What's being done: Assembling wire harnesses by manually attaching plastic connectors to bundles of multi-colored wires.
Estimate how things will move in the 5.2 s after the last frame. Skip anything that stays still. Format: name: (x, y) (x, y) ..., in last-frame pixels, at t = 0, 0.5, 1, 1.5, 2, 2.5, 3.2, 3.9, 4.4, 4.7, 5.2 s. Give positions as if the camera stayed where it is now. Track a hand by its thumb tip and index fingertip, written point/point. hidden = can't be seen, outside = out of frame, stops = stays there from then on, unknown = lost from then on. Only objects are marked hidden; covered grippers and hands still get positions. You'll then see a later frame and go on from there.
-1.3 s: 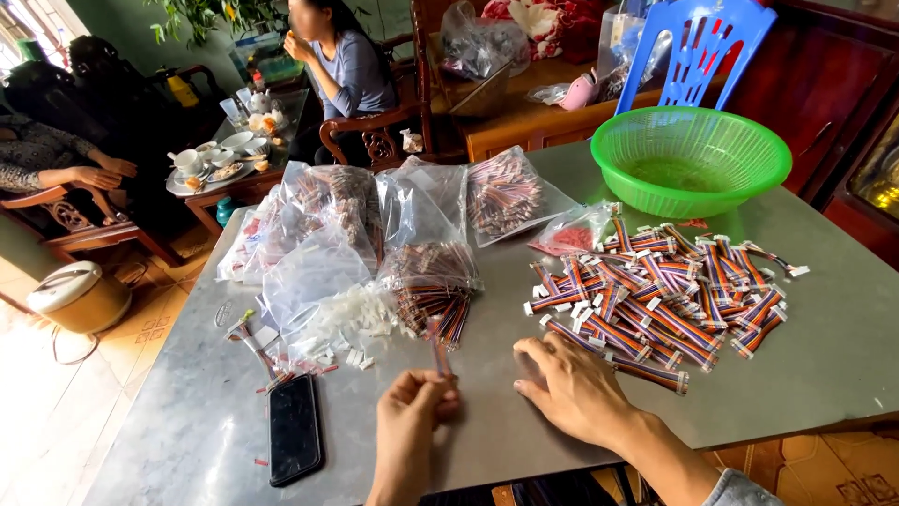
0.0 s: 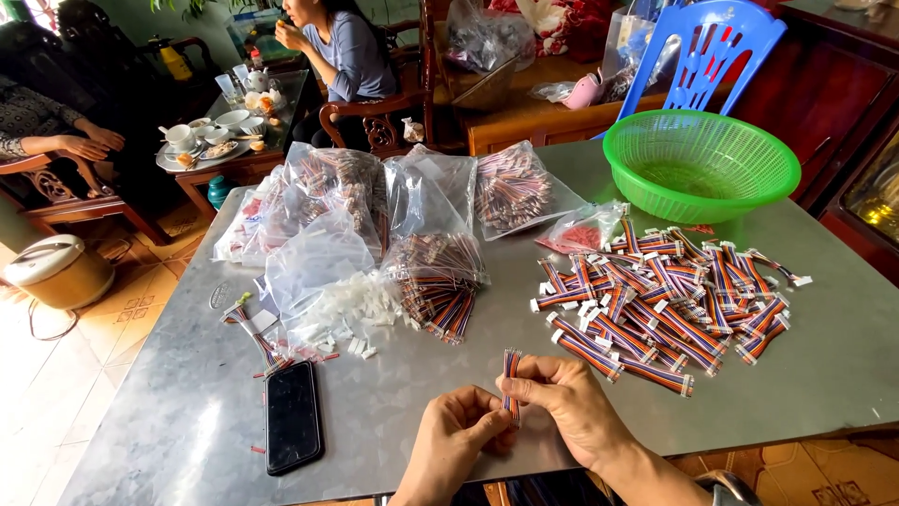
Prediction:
multi-colored wire bundle: (511, 387) (510, 410) (513, 431) (513, 406) (512, 383) (504, 383) (505, 377) (502, 384) (503, 384) (502, 382) (512, 388)
small white plastic connector: (369, 351) (369, 351) (369, 351) (369, 351) hidden hidden hidden (489, 379) (491, 380) (490, 380) (499, 385)
left hand: (511, 410)/(509, 419) (493, 391)/(494, 387) (500, 393)/(499, 400) (486, 384)/(484, 398) (384, 358)/(375, 343) (381, 363)/(382, 355) (461, 366)/(471, 367) (482, 375)/(489, 369) (484, 376)/(493, 371) (483, 377)/(492, 371) (491, 387)/(498, 375)
right hand: (500, 384)/(510, 403) (493, 395)/(500, 408) (492, 407)/(506, 424) (490, 397)/(496, 416) (501, 384)/(500, 398) (500, 386)/(505, 401) (506, 380)/(504, 393) (507, 384)/(505, 399) (507, 383)/(508, 402) (504, 383)/(509, 404) (510, 386)/(519, 405)

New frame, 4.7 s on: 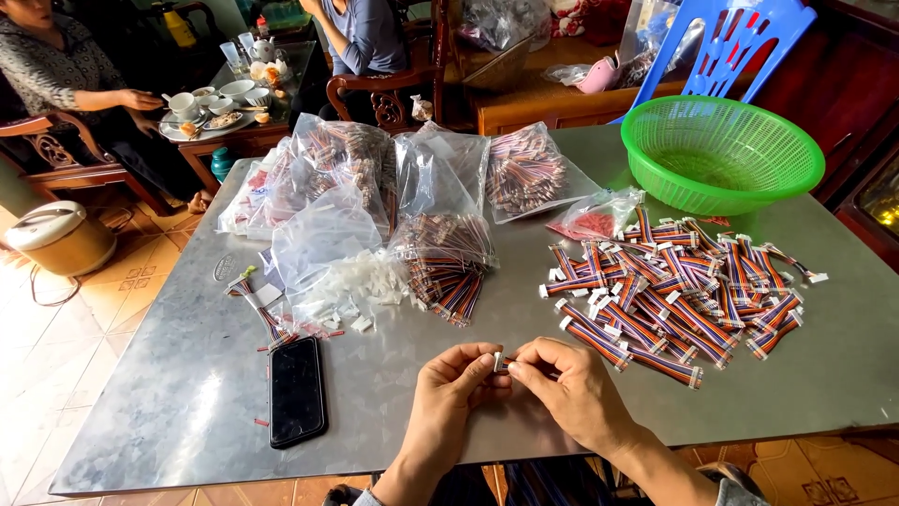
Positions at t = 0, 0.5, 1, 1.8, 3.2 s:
left hand: (490, 358)/(499, 352) (498, 369)/(506, 356) (502, 372)/(506, 359) (497, 368)/(503, 361) (498, 359)/(498, 381)

